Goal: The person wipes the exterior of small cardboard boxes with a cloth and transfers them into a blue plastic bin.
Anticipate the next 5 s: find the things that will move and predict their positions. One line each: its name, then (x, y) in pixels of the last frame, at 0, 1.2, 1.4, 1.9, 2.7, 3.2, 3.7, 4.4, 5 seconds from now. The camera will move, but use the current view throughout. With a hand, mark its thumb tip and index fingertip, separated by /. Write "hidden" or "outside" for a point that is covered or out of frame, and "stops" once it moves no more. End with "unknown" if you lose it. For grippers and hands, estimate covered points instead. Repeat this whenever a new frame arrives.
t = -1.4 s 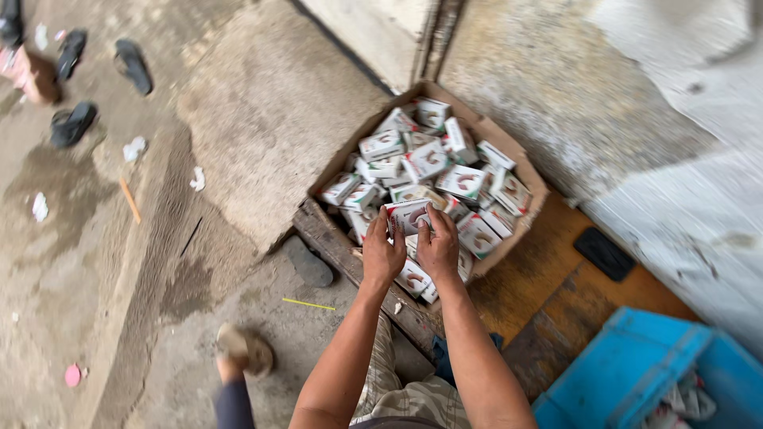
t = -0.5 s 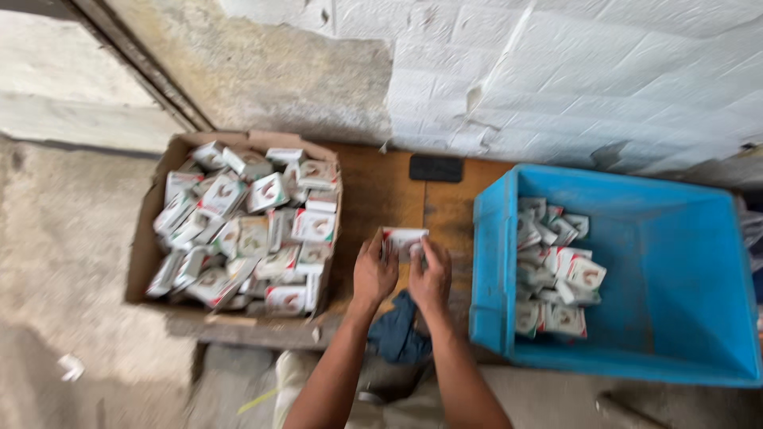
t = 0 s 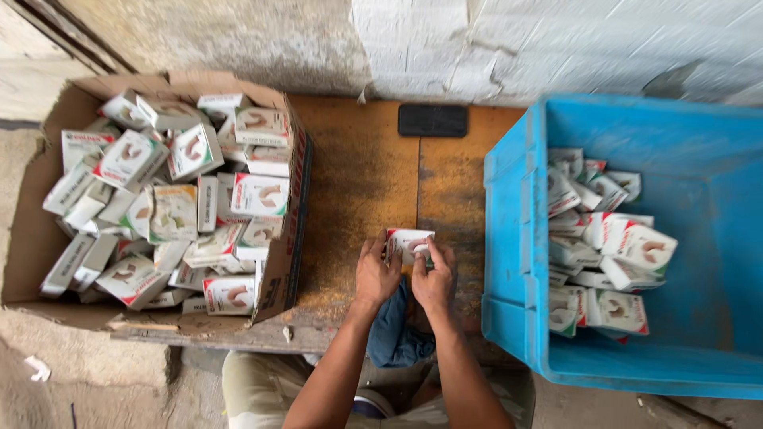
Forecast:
small white cardboard box with red and green corners: (409, 245) (397, 258) (397, 258) (393, 257) (393, 257) (392, 259) (393, 260) (398, 267) (398, 269)
dark blue cloth: (397, 329) (397, 329) (397, 329) (397, 329) (397, 329) (397, 329) (388, 321) (397, 309) (396, 311)
left hand: (397, 252)/(383, 231) (390, 267)/(374, 242) (390, 266)/(374, 241) (388, 267)/(370, 242) (391, 274)/(376, 245) (389, 283)/(375, 242) (383, 279)/(370, 239) (387, 286)/(381, 249) (385, 290)/(383, 251)
right hand: (420, 255)/(427, 238) (410, 262)/(413, 250) (410, 263)/(414, 252) (406, 262)/(409, 250) (401, 265)/(407, 251) (400, 267)/(404, 255) (394, 292)/(407, 281) (391, 281)/(395, 276) (389, 287)/(381, 274)

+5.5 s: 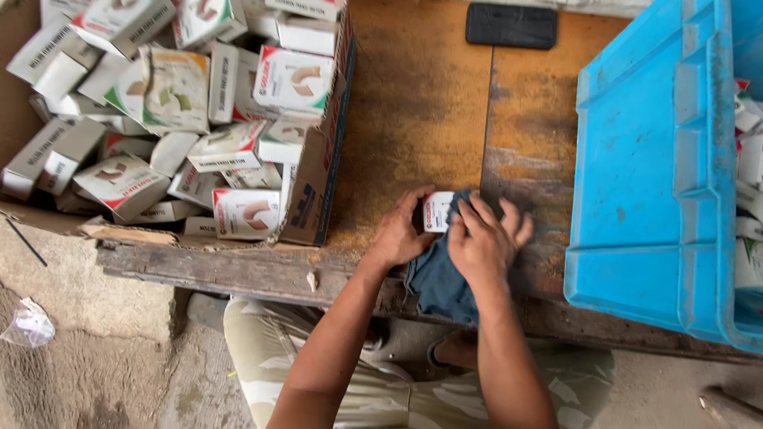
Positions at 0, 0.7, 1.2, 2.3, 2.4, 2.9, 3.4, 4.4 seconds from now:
left hand: (432, 235)/(433, 188) (431, 235)/(437, 192) (429, 233)/(439, 199) (427, 244)/(428, 196) (427, 243)/(427, 197) (428, 240)/(430, 196) (430, 241)/(435, 200) (429, 242)/(437, 207)
right hand: (461, 220)/(462, 204) (446, 221)/(455, 205) (429, 231)/(437, 210) (452, 224)/(461, 204) (442, 220)/(449, 201) (432, 233)/(433, 217) (455, 222)/(460, 204) (454, 231)/(458, 214)

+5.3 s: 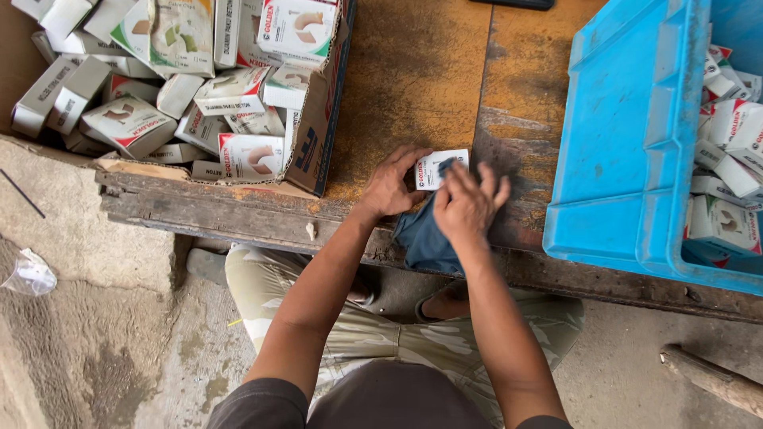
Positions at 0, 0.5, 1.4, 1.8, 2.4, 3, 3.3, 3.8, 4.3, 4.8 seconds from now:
left hand: (424, 194)/(429, 151) (425, 193)/(431, 149) (416, 202)/(422, 163) stops
right hand: (445, 183)/(446, 171) (424, 184)/(425, 164) (446, 190)/(452, 172) (434, 182)/(444, 164) (431, 197)/(434, 180) (433, 192)/(434, 174) (437, 183)/(439, 166) (420, 199)/(418, 184) (454, 192)/(452, 179) (454, 191)/(458, 178)

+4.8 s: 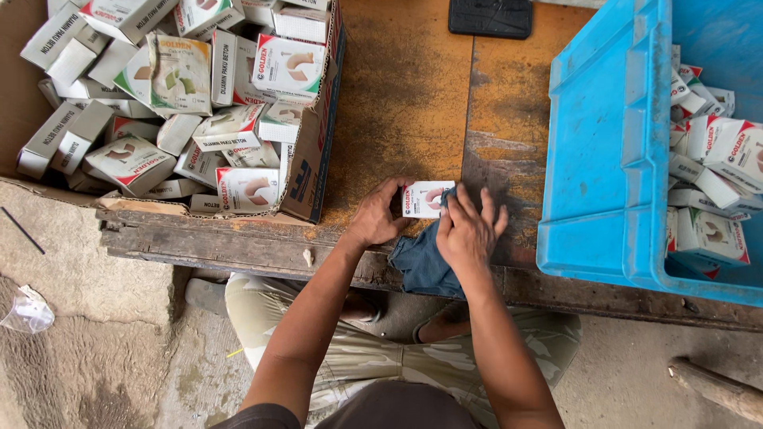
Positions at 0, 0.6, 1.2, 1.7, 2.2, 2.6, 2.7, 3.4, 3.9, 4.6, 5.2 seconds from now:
left hand: (412, 221)/(411, 185) (411, 220)/(410, 182) (415, 222)/(417, 196) (414, 221)/(417, 193) (417, 215)/(417, 186) (416, 214)/(416, 195) (412, 213)/(414, 194) (411, 215)/(415, 196) (409, 211)/(416, 199) (408, 212)/(401, 209) (401, 210)/(394, 207)
right hand: (445, 211)/(449, 198) (442, 212)/(451, 207) (426, 215)/(434, 202) (427, 221)/(422, 207) (451, 200)/(452, 189) (437, 204)/(436, 193) (421, 208)/(418, 195) (427, 205)/(429, 193) (417, 208)/(420, 192) (410, 207)/(412, 192) (397, 211)/(399, 197)

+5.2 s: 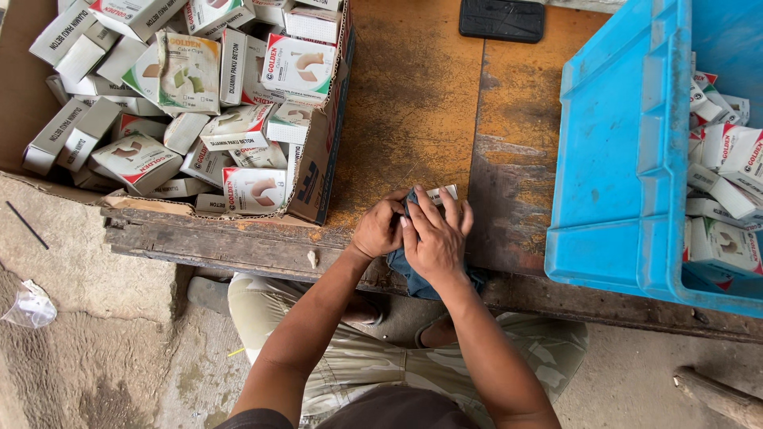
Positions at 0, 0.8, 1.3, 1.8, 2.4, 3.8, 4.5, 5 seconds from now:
left hand: (409, 216)/(402, 213) (414, 218)/(407, 210) (418, 232)/(415, 181) (419, 228)/(412, 183) (419, 230)/(414, 184) (420, 230)/(417, 187) (419, 229)/(414, 174) (419, 231)/(417, 182)
right hand: (405, 217)/(407, 203) (442, 208)/(445, 193) (447, 203)/(456, 193) (443, 205)/(457, 189) (418, 228)/(411, 207) (423, 224)/(416, 211) (427, 212)/(422, 196) (419, 225)/(414, 211)

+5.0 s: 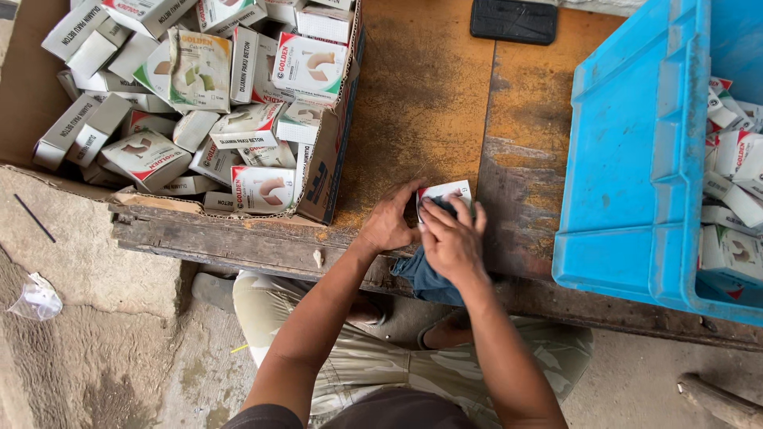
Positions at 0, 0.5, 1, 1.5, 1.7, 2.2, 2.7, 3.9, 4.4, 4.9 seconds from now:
small white cardboard box with red and green corners: (445, 203) (443, 203) (444, 203) (443, 203) (444, 202) (445, 204) (445, 203) (425, 204) (428, 205) (437, 214)
left hand: (424, 232)/(424, 182) (427, 229)/(427, 186) (426, 229)/(427, 186) (425, 229)/(426, 187) (424, 229)/(427, 186) (429, 230)/(427, 188) (424, 233)/(427, 189) (433, 226)/(432, 194) (436, 223)/(418, 186) (432, 228)/(429, 214)
right hand: (424, 226)/(420, 212) (451, 225)/(455, 203) (459, 228)/(459, 208) (448, 232)/(448, 209) (457, 227)/(455, 207) (446, 233)/(444, 213) (431, 239)/(425, 222) (442, 219)/(438, 206) (452, 216)/(456, 202) (457, 220)/(457, 208)

